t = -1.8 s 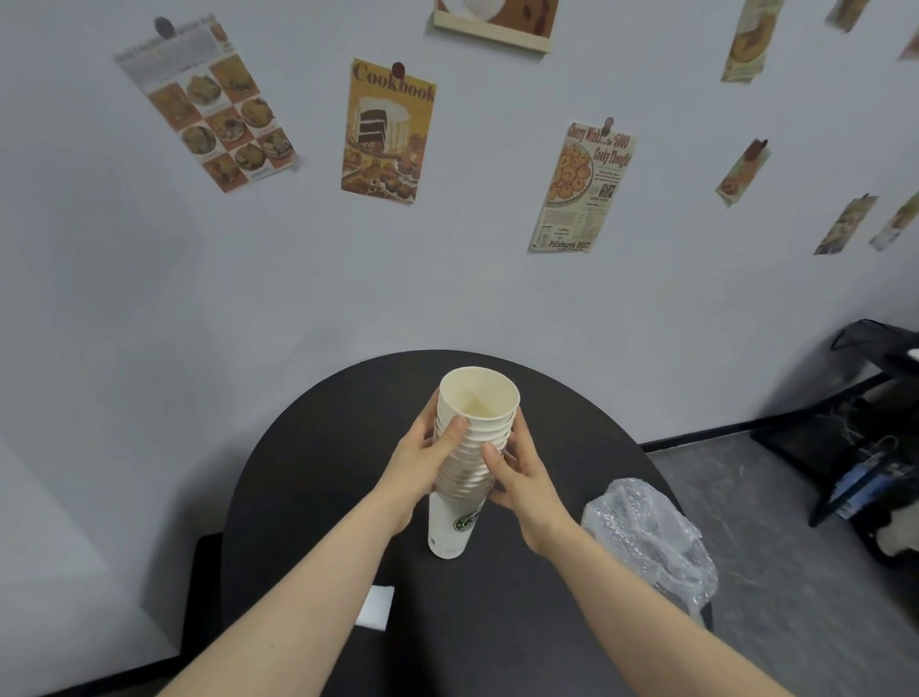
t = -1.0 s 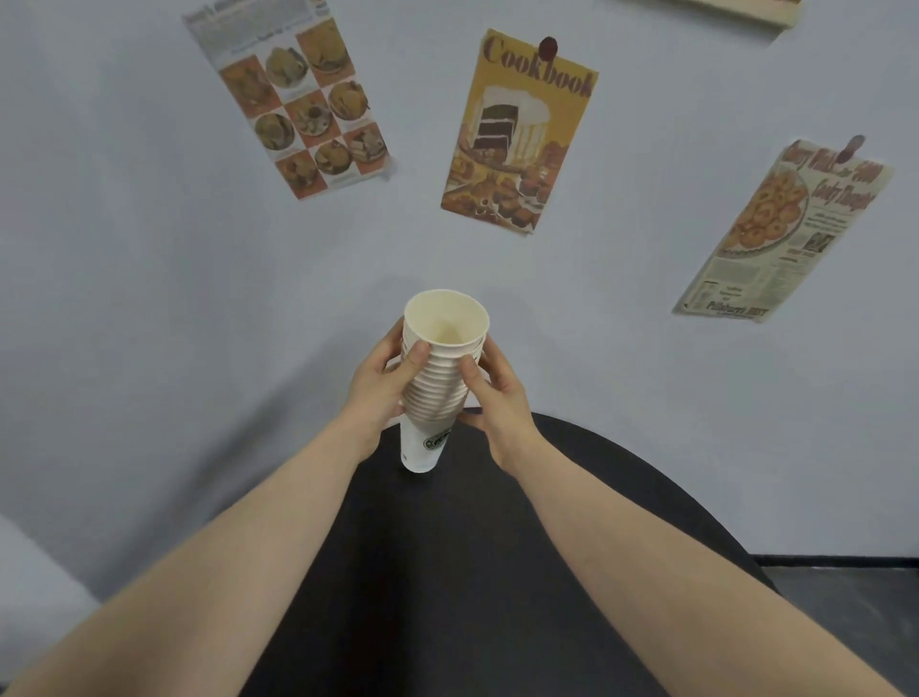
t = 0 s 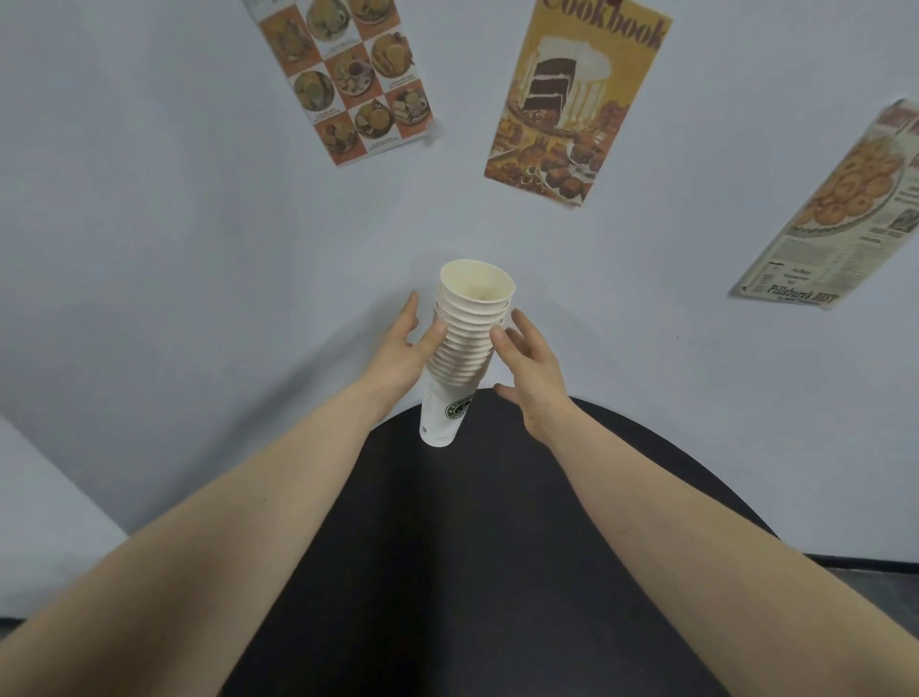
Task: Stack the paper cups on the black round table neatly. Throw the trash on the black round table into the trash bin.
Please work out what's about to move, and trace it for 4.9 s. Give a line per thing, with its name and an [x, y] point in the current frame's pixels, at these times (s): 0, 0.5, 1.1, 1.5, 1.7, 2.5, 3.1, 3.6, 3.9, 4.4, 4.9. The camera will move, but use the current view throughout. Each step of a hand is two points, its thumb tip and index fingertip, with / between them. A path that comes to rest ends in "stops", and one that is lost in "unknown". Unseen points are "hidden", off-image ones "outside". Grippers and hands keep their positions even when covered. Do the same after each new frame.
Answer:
left hand: [446, 319]/[413, 290] [401, 559]/[385, 486] outside outside outside outside outside outside outside outside outside
right hand: [491, 328]/[513, 311] [525, 578]/[548, 522] outside outside outside outside outside outside outside unknown

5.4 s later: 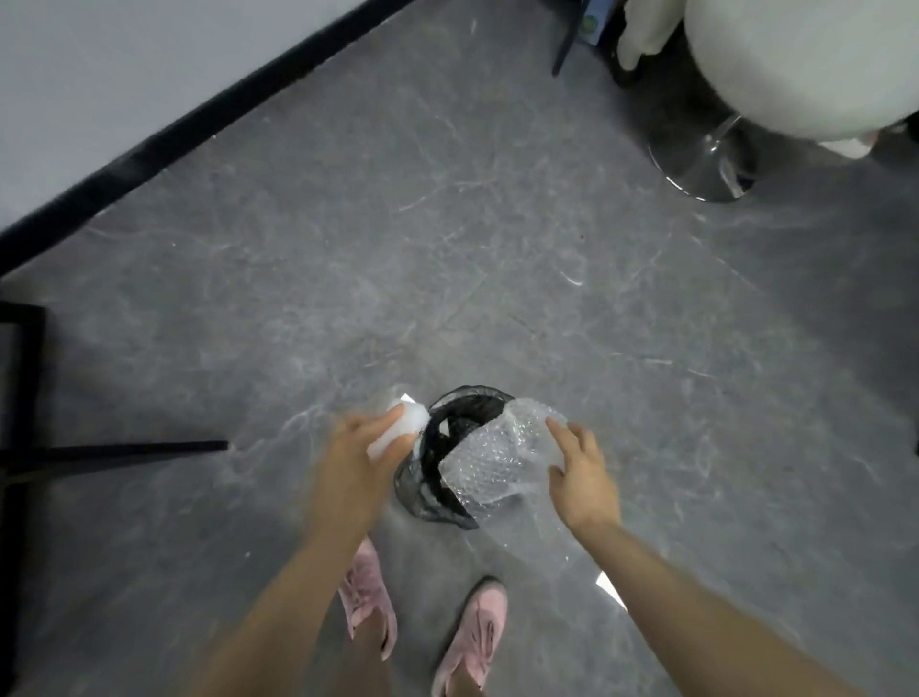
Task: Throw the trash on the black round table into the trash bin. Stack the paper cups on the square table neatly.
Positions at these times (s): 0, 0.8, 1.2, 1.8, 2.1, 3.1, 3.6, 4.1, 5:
small white foam piece: [401, 427] [467, 453] [458, 438] [458, 438] [458, 438] hidden hidden hidden hidden
left hand: [408, 438]/[400, 409] [479, 459]/[466, 436] [467, 431]/[453, 399] unknown
right hand: [561, 467]/[551, 418] [536, 472]/[525, 435] [540, 434]/[524, 388] unknown

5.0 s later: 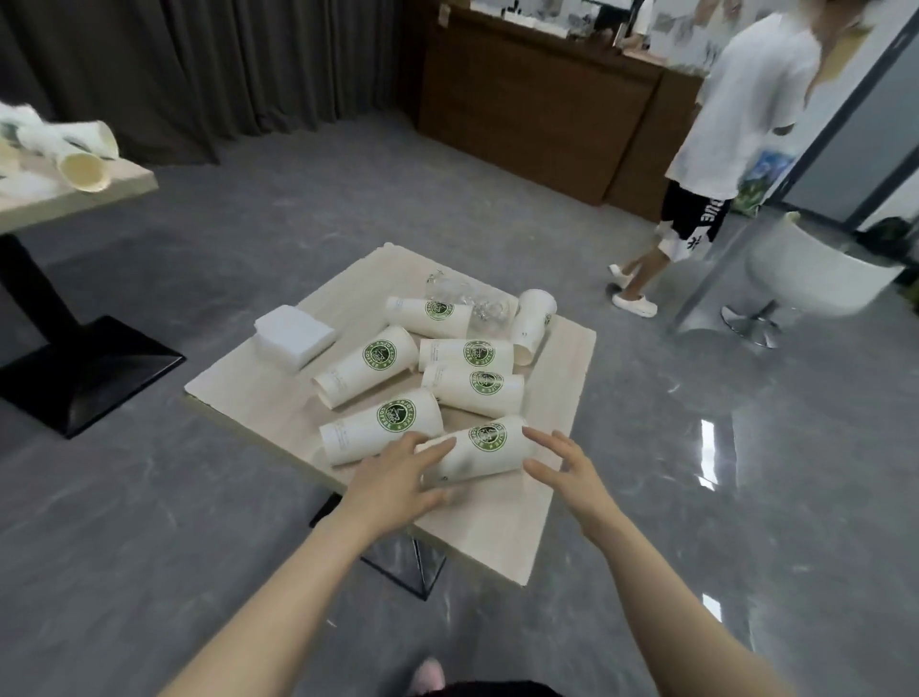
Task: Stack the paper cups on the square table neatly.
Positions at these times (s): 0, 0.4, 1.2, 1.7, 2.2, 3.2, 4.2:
white paper cup with green logo: [478, 448] [481, 450] [422, 453] [307, 428] [302, 420] [344, 428] [359, 405]
white paper cup with green logo: [381, 425] [381, 425] [381, 425] [388, 424] [441, 387] [388, 414] [404, 391]
left hand: [451, 488]/[455, 432] [468, 477]/[485, 431] [437, 472]/[440, 382] [324, 440]/[317, 355] [320, 438]/[327, 351] [386, 437]/[402, 356] [399, 407]/[406, 340]
right hand: [520, 463]/[520, 428] [522, 454]/[510, 432] [459, 413]/[454, 392] [423, 426]/[410, 404] [487, 387]/[481, 361] [388, 405]/[384, 381] [516, 397]/[512, 376]

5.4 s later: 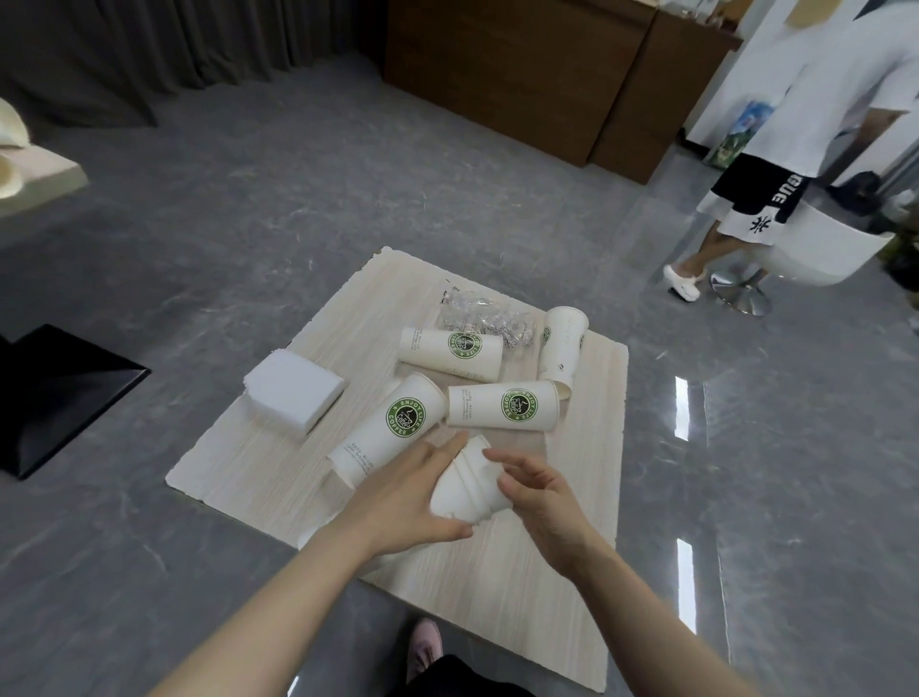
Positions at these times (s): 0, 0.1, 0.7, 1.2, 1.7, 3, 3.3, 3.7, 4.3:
white paper cup with green logo: [405, 510] [407, 514] [388, 497] [391, 499] [388, 510] [308, 539] [287, 549] [305, 533] [347, 526]
white paper cup with green logo: [481, 471] [479, 478] [461, 449] [466, 451] [467, 468] hidden hidden hidden hidden
white paper cup with green logo: [504, 405] [504, 405] [506, 403] [523, 410] [541, 434] [376, 463] hidden hidden hidden
white paper cup with green logo: [389, 428] [389, 428] [389, 428] [389, 428] [389, 428] [399, 425] [397, 438] [439, 406] [446, 433]
left hand: [477, 529]/[466, 423] [481, 527]/[467, 420] [459, 493]/[441, 401] [463, 498]/[446, 405] [467, 513]/[451, 409] [388, 513]/[340, 416] [369, 519]/[321, 424] [385, 504]/[346, 408] [432, 507]/[400, 399]
right hand: [497, 480]/[484, 457] [486, 482]/[471, 460] [544, 410]/[542, 390] [566, 418]/[561, 395] [593, 431]/[590, 403] [425, 400]/[419, 375] [432, 423]/[418, 406] [484, 391]/[473, 366] [482, 411]/[471, 386]

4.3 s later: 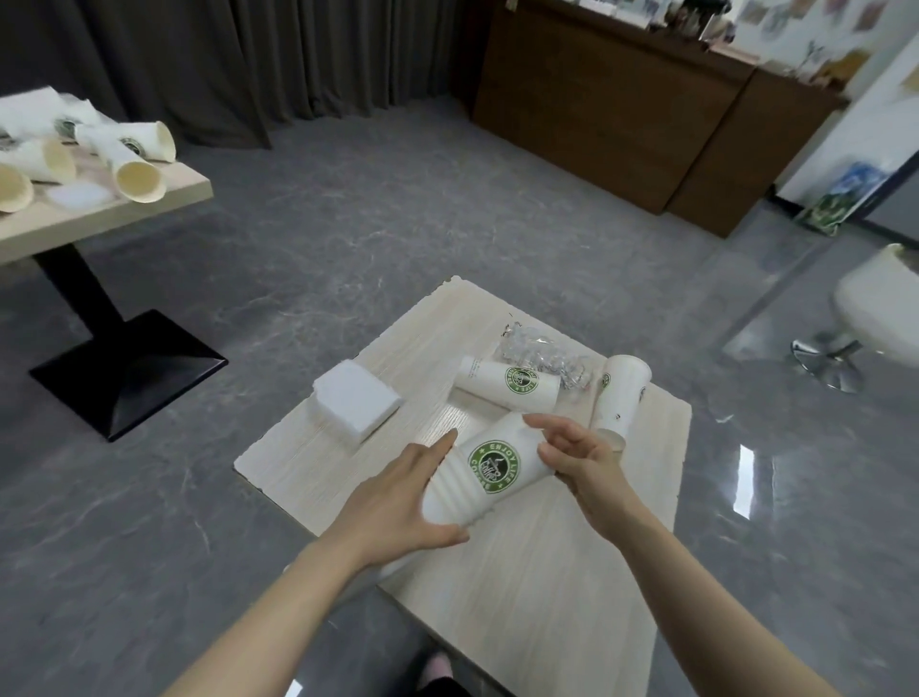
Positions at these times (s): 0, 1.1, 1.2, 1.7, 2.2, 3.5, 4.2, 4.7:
white paper cup with green logo: [391, 539] [383, 501] [380, 501] [378, 506] [388, 522] [520, 525] [569, 543] [571, 545]
white paper cup with green logo: [492, 464] [456, 436] [454, 438] hidden hidden hidden hidden hidden
white paper cup with green logo: [508, 384] [509, 383] [506, 388] [524, 410] [511, 435] [597, 443] hidden hidden
white paper cup with green logo: [619, 400] [619, 400] [619, 400] [619, 400] [619, 400] [619, 400] [623, 406] [642, 411]
left hand: [473, 536]/[456, 424] [462, 488]/[432, 392] [460, 488]/[430, 394] [458, 497]/[438, 398] [470, 520]/[460, 410] [594, 502]/[566, 403] [611, 496]/[571, 411] [615, 505]/[580, 417]
right hand: [534, 449]/[526, 423] [537, 410]/[539, 387] [538, 415]/[538, 394] [578, 401]/[573, 379] [559, 429]/[552, 405] [676, 403]/[670, 378] [644, 393]/[631, 372] [663, 390]/[656, 372]

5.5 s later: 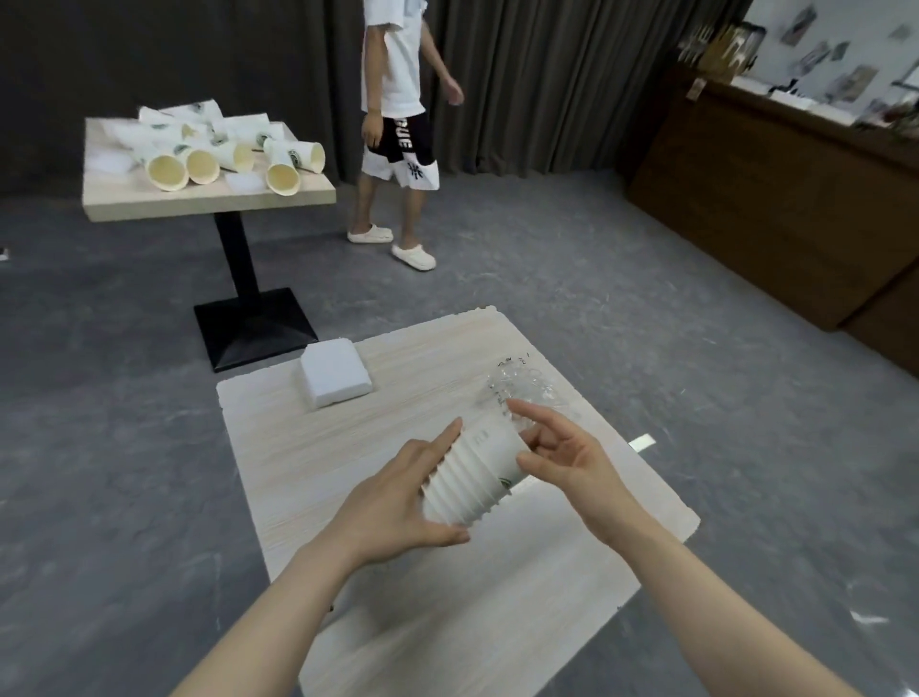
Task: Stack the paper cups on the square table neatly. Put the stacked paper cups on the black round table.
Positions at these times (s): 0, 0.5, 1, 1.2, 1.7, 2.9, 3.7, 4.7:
white paper cup with green logo: [385, 546] [426, 517] [389, 538] [319, 578] outside hidden hidden hidden
white paper cup with green logo: [492, 448] [448, 420] [402, 437] [326, 458] outside hidden hidden hidden
left hand: [473, 536]/[459, 415] [449, 462]/[404, 381] [392, 480]/[354, 407] [311, 518]/[264, 440] outside unknown
right hand: [513, 457]/[506, 406] [450, 471]/[479, 408] [410, 493]/[439, 416] [337, 520]/[363, 429] outside unknown

